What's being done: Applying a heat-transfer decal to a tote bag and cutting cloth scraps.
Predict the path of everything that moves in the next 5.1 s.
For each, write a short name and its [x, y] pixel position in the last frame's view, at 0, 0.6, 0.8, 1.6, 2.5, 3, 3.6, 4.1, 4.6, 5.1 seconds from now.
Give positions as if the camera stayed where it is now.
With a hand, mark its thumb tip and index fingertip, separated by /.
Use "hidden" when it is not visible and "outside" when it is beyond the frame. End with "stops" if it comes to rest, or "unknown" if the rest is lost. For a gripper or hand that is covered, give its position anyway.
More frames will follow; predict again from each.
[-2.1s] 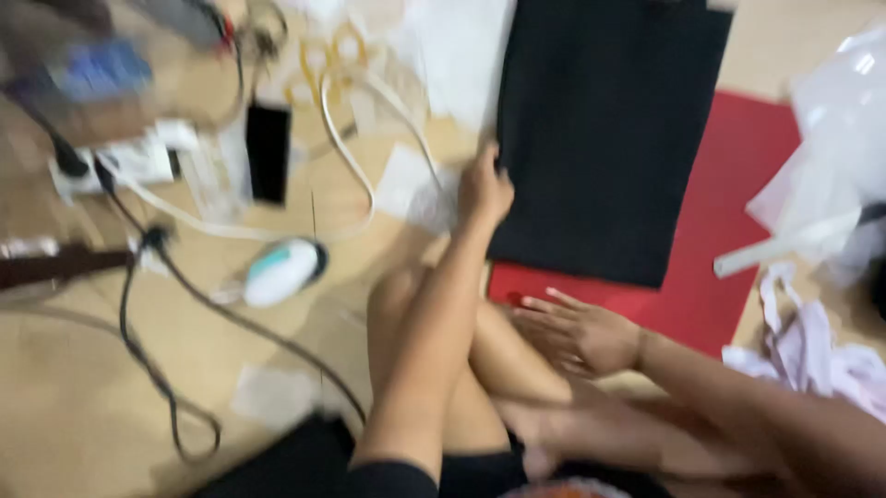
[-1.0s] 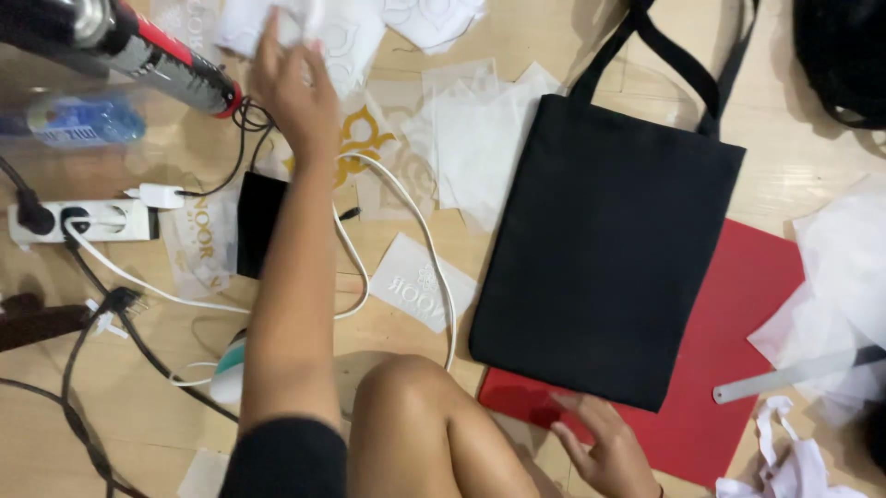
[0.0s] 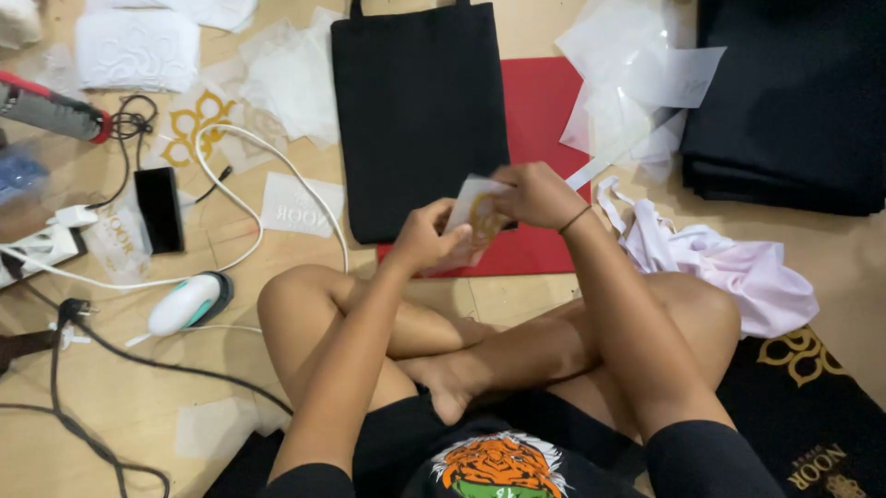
black tote bag: [421, 122] [421, 122] [421, 122] [421, 134] [424, 128] [419, 143] [420, 156] stops
gold flower decal sheet: [478, 214] [484, 174] [485, 180] [488, 182] [483, 175] [483, 183] stops
left hand: [463, 224]/[458, 201] [476, 183]/[451, 131] [493, 199]/[494, 142] [498, 205]/[491, 132] [496, 190]/[481, 136] [504, 205]/[498, 146] [503, 204]/[494, 144] [506, 204]/[494, 145] [505, 202]/[493, 145] [506, 215]/[495, 148]
right hand: [495, 204]/[491, 185] [506, 168]/[519, 151] [503, 161]/[516, 142] [500, 150]/[500, 122] [485, 161]/[488, 124] [511, 144]/[511, 139] [507, 138]/[506, 137] [507, 137]/[507, 138] [506, 137]/[503, 127] [505, 141]/[504, 129]

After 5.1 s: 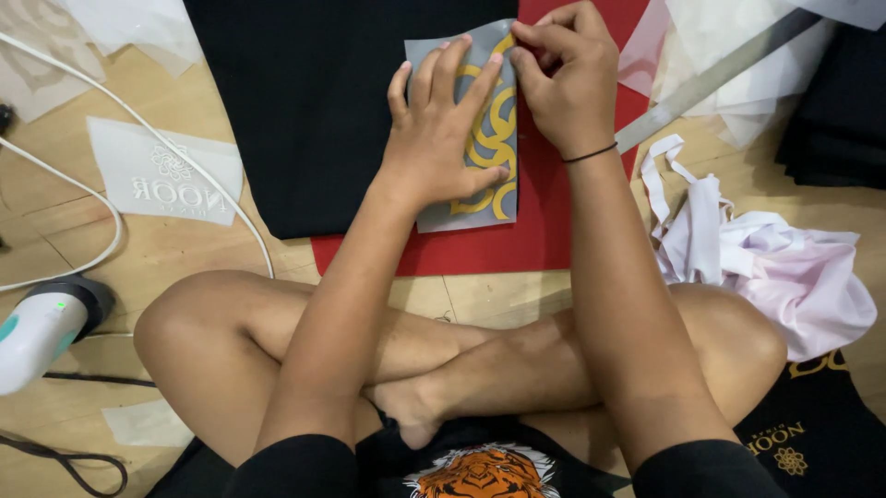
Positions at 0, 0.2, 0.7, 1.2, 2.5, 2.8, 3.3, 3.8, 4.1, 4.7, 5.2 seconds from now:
left hand: [502, 175]/[497, 63] [505, 175]/[497, 63] [489, 192]/[494, 68] [484, 204]/[486, 84] [502, 222]/[485, 81] [502, 224]/[485, 83] [501, 226]/[487, 78] [521, 226]/[490, 78] [519, 218]/[489, 82] [519, 212]/[484, 80] [526, 213]/[490, 81]
right hand: [515, 49]/[517, 26] [513, 48]/[517, 24] [516, 51]/[520, 28] [517, 52]/[521, 29] [524, 46]/[529, 26] [521, 51]/[528, 29] [500, 73]/[533, 27] [514, 68]/[514, 33] [487, 99]/[489, 52] [476, 101]/[481, 58] [531, 38]/[535, 28]

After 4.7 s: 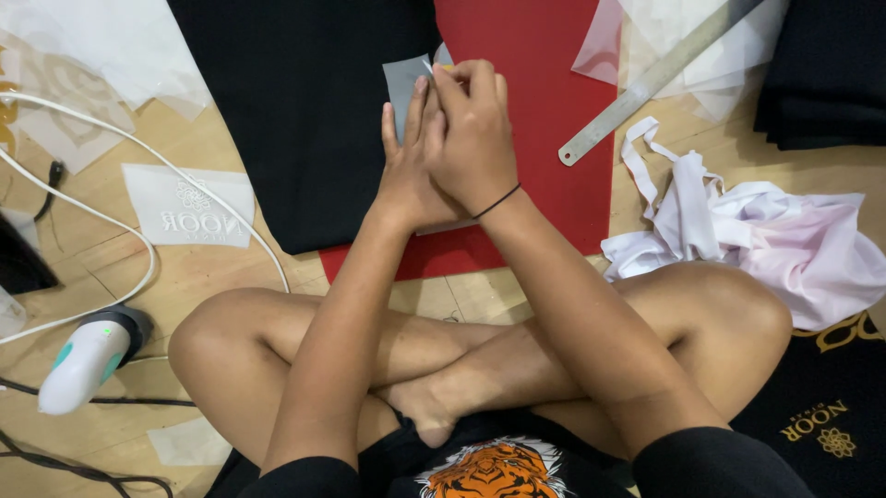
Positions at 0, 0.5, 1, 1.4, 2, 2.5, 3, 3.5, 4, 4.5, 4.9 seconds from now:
gold flower decal sheet: [422, 136] [443, 132] [446, 133] [445, 136] [445, 139] [445, 139] [446, 140] [446, 135] [442, 131] [435, 145] [442, 133]
left hand: [498, 209]/[449, 90] [505, 209]/[455, 90] [493, 179]/[454, 92] [455, 152]/[451, 92] [460, 163]/[449, 94] [457, 164]/[447, 97] [464, 195]/[447, 97] [464, 202]/[448, 93] [453, 186]/[445, 90] [417, 182]/[363, 65] [79, 381]/outside
right hand: [437, 110]/[436, 70] [483, 46]/[486, 37] [481, 51]/[486, 44] [537, 63]/[529, 31] [491, 171]/[479, 117] [496, 156]/[481, 118] [492, 156]/[482, 117] [493, 173]/[476, 114] [458, 190]/[444, 167] [458, 200]/[440, 169] [465, 202]/[451, 159]

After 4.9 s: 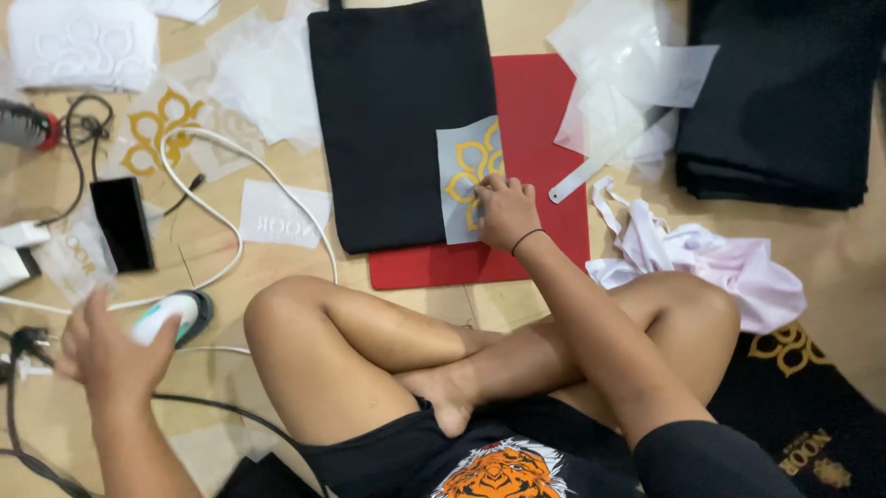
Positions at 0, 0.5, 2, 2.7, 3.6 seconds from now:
gold flower decal sheet: [472, 180] [468, 180] [453, 204] stops
white and teal mini iron: [169, 320] [167, 325] [443, 89] [480, 109] [479, 120]
left hand: [179, 321]/[104, 290] [188, 341]/[145, 332] [451, 92]/[443, 72] [492, 110]/[485, 96] [492, 118]/[485, 100]
right hand: [487, 220]/[478, 192] [483, 224]/[481, 194] [484, 210]/[475, 191] [473, 216]/[474, 201] [567, 194]/[571, 190]

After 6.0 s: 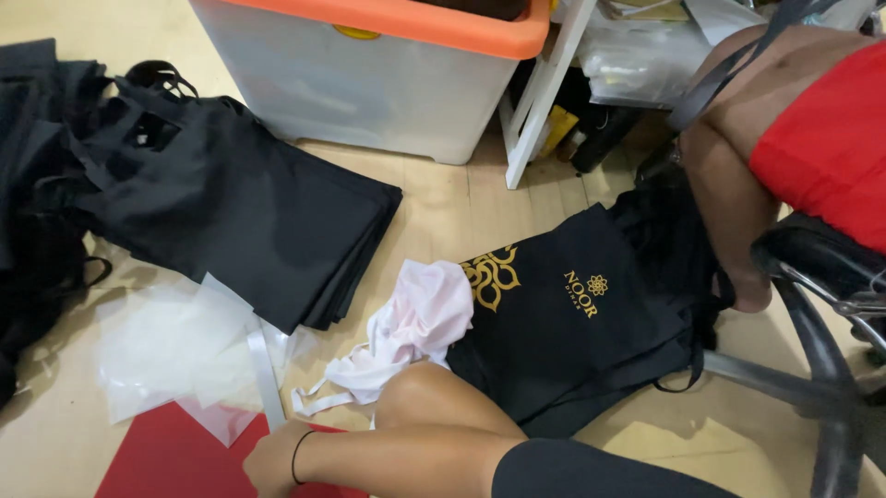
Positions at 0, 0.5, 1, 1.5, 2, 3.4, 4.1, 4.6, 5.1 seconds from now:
right hand: [268, 497]/[277, 483] outside/[253, 489] outside/[229, 472] [230, 487]/[227, 459] [218, 495]/[213, 463] outside/[219, 476] outside/[239, 465] outside/[227, 472] [232, 497]/[227, 461]

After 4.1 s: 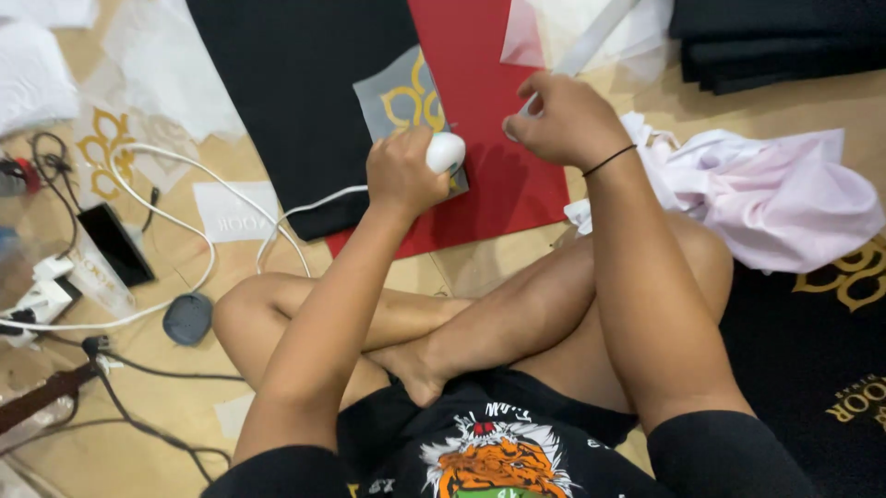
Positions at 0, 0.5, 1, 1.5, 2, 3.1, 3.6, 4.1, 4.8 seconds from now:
white and teal mini iron: [435, 156] [436, 152] [436, 176] [434, 159] [442, 166] [446, 166] [397, 164] [419, 167] [409, 163]
left hand: [440, 161]/[429, 144] [439, 160]/[432, 145] [435, 184]/[430, 168] [438, 168]/[430, 164] [440, 176]/[436, 167] [454, 172]/[439, 170] [405, 176]/[391, 164] [419, 177]/[408, 167] [419, 175]/[405, 163]
right hand: [512, 127]/[530, 96] [502, 122]/[518, 89] [518, 118]/[538, 82] [484, 117]/[493, 79] [498, 128]/[515, 90] [492, 111]/[506, 78] [520, 123]/[534, 94] [497, 104]/[512, 75] [509, 126]/[524, 99]

